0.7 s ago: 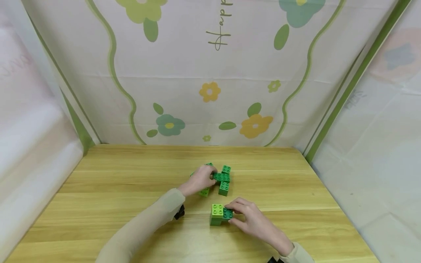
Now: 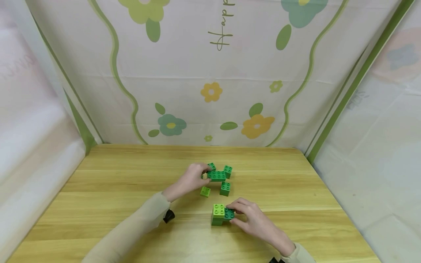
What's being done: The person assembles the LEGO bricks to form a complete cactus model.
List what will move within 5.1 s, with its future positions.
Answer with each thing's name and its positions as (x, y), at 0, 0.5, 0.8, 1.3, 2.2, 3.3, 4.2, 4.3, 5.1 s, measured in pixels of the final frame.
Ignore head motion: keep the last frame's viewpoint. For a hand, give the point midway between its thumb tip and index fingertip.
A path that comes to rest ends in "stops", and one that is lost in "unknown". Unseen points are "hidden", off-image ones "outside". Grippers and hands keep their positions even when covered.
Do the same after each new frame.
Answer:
long green 2x4 brick: (216, 176) (216, 186) (215, 192) (215, 200) (213, 205) stops
left hand: (211, 178) (210, 187) (209, 193) (208, 202) (207, 206) (208, 207) (208, 210) (208, 210) (214, 209)

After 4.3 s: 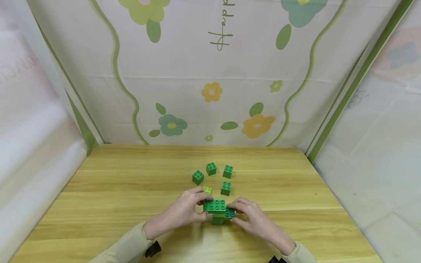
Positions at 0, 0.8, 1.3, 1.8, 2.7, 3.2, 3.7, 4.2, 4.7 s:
left hand: (209, 209) (214, 208) (215, 208) (216, 209) (216, 210) (212, 205) (202, 190) (197, 178) (197, 178)

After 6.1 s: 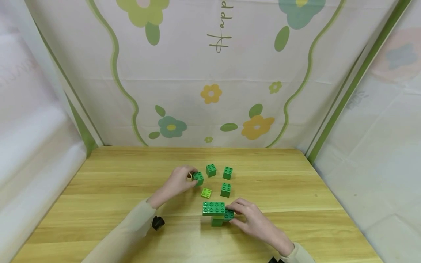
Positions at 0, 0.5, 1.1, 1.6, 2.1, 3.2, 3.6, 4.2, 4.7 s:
green 2x2 brick: (198, 178) (197, 183) (199, 192) (201, 199) (202, 203) stops
left hand: (197, 180) (196, 184) (198, 193) (199, 199) (201, 203) (203, 204) stops

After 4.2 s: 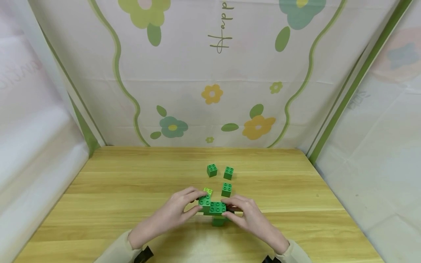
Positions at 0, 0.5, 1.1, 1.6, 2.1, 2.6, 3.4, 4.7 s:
green and lime LEGO cactus base: (220, 220) (220, 220) (220, 220) (220, 219) (218, 219) (211, 218) stops
long green 2x4 brick: (215, 209) (215, 209) (215, 209) (215, 208) (212, 208) (203, 208) stops
green 2x2 brick: (205, 204) (205, 202) (204, 203) (204, 202) (200, 202) (192, 203) stops
left hand: (205, 203) (205, 204) (213, 214) (218, 215) (216, 214) (208, 214) stops
right hand: (221, 209) (221, 210) (221, 209) (221, 209) (222, 205) (221, 200) (211, 195) (211, 193)

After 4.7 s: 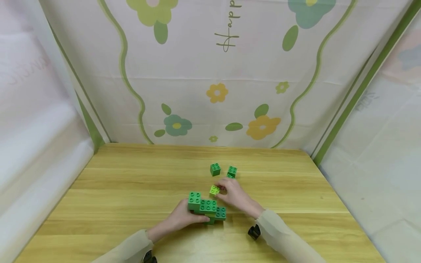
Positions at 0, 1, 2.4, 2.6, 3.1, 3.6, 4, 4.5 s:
flat lime 2x2 plate: (214, 190) (225, 196) (226, 210) stops
right hand: (214, 192) (225, 199) (225, 212) stops

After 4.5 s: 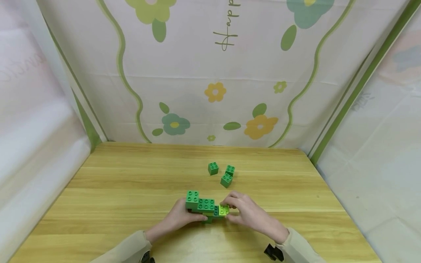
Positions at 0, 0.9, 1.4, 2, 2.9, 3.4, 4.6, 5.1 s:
green 2x2 brick: (226, 180) (226, 180) (226, 180) (227, 181) (226, 182) (227, 185) (232, 194) (234, 197)
right hand: (223, 214) (228, 192) (230, 182) (228, 181) (228, 182) (229, 185) (234, 194) (236, 197)

